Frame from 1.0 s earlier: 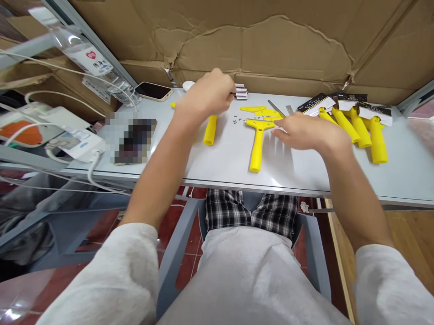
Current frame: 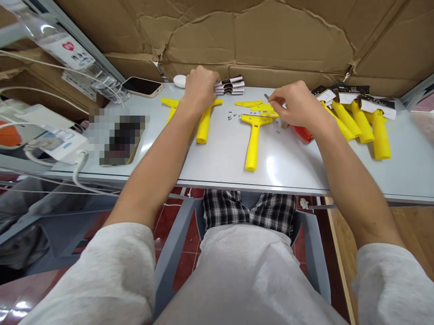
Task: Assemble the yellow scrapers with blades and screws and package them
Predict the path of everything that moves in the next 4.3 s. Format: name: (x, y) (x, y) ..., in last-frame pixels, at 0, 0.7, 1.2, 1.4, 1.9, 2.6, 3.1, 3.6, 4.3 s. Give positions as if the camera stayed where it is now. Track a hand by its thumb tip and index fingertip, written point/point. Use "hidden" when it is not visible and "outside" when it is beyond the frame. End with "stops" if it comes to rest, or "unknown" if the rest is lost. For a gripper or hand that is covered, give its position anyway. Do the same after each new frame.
black and white packaging card: (231, 81) (257, 89) (260, 104) (252, 108) (259, 105) (263, 108) (248, 155) (255, 171) (253, 158)
right hand: (265, 102)/(267, 104) (271, 91)/(276, 96) (276, 102)/(272, 96) (268, 104)/(269, 106) (271, 106)/(273, 102) (284, 108)/(285, 99) (268, 157)/(275, 142) (270, 179)/(281, 163) (268, 161)/(273, 154)

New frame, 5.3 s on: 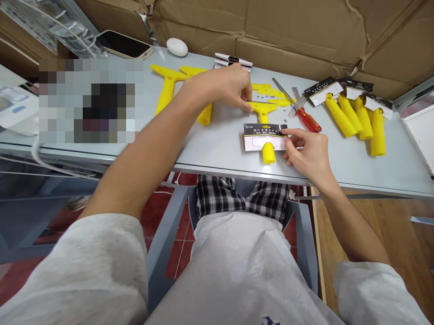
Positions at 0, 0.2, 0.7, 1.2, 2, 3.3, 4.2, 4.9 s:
yellow scraper: (266, 125) (267, 126) (269, 130) (268, 142) (270, 132) stops
black and white packaging card: (265, 137) (268, 137) (278, 138) (273, 131) (274, 113) (267, 104) (267, 104) (274, 109)
right hand: (281, 138)/(276, 134) (282, 140)/(281, 131) (269, 160)/(273, 153) (274, 171)/(277, 168) (270, 150)/(272, 132) (284, 142)/(283, 127) (275, 153)/(261, 142) (275, 155)/(264, 135)

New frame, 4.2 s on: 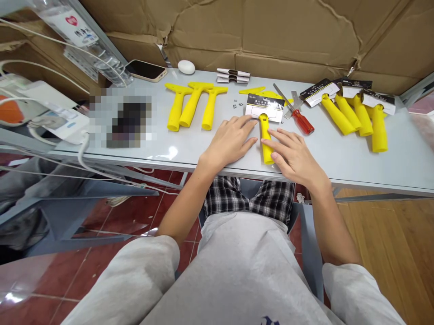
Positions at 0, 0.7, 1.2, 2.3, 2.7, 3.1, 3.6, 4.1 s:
left hand: (253, 138)/(258, 124) (254, 124)/(271, 119) (249, 122)/(266, 109) (249, 142)/(248, 127) stops
right hand: (271, 152)/(259, 143) (270, 154)/(262, 136) (276, 148)/(272, 127) (271, 145)/(279, 129) stops

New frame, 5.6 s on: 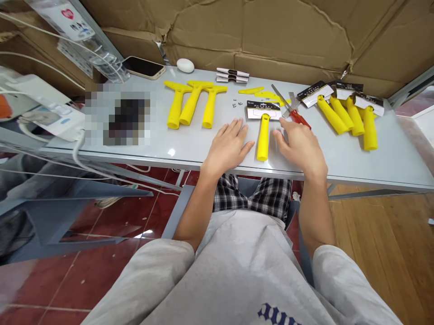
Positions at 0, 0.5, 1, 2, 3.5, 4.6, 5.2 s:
yellow scraper: (264, 131) (263, 132) (293, 130) (352, 112) stops
black and white packaging card: (264, 110) (258, 110) (274, 106) (340, 91) (347, 90) stops
yellow scraper: (210, 105) (210, 105) (210, 105) (210, 105) (210, 105) (214, 96) (247, 120)
left hand: (251, 141)/(246, 126) (250, 141)/(247, 126) (250, 141)/(246, 127) (249, 141)/(246, 127) (246, 134)/(248, 123) (216, 114)/(216, 104) (244, 144)/(250, 136)
right hand: (275, 132)/(275, 129) (260, 118)/(263, 116) (282, 115)/(278, 108) (345, 80)/(354, 92) (259, 142)/(265, 127) stops

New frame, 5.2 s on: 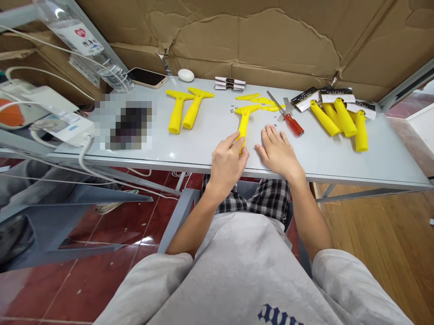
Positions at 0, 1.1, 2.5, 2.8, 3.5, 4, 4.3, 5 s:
yellow scraper: (243, 125) (254, 128) (254, 130) (254, 130) (254, 130) (256, 137) stops
thin metal blade: (288, 105) (288, 105) (288, 105) (286, 106) (283, 111) (281, 114) (277, 102) (260, 97)
left hand: (241, 147)/(247, 139) (257, 145)/(257, 138) (249, 96)/(246, 92) (244, 105)/(239, 108) (251, 113)/(246, 113) (250, 122)/(248, 121) (250, 122)/(249, 120) (253, 109)/(257, 101)
right hand: (256, 145)/(262, 131) (261, 143)/(262, 131) (284, 96)/(282, 92) (278, 115)/(280, 106) unknown

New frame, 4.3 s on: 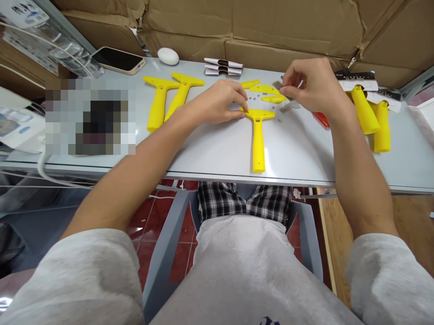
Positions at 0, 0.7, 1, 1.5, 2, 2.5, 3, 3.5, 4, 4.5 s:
thin metal blade: (285, 93) (263, 87) (258, 90) (271, 69) (257, 85) (254, 100) (258, 98) (257, 98) (258, 100) (258, 110)
left hand: (250, 117)/(247, 114) (253, 102)/(257, 90) (247, 94)/(252, 83) (251, 62)/(251, 74) (248, 97)/(244, 90) (244, 102)/(243, 95) (246, 109)/(246, 93) (247, 100)/(242, 90) (245, 105)/(244, 93) (242, 110)/(243, 103)
right hand: (277, 92)/(282, 90) (264, 78)/(268, 63) (264, 83)/(267, 70) (259, 84)/(268, 84) (269, 86)/(281, 75) (274, 106)/(271, 101) (274, 108)/(277, 101) (273, 113)/(273, 102) (279, 110)/(274, 108) (276, 119)/(273, 114)

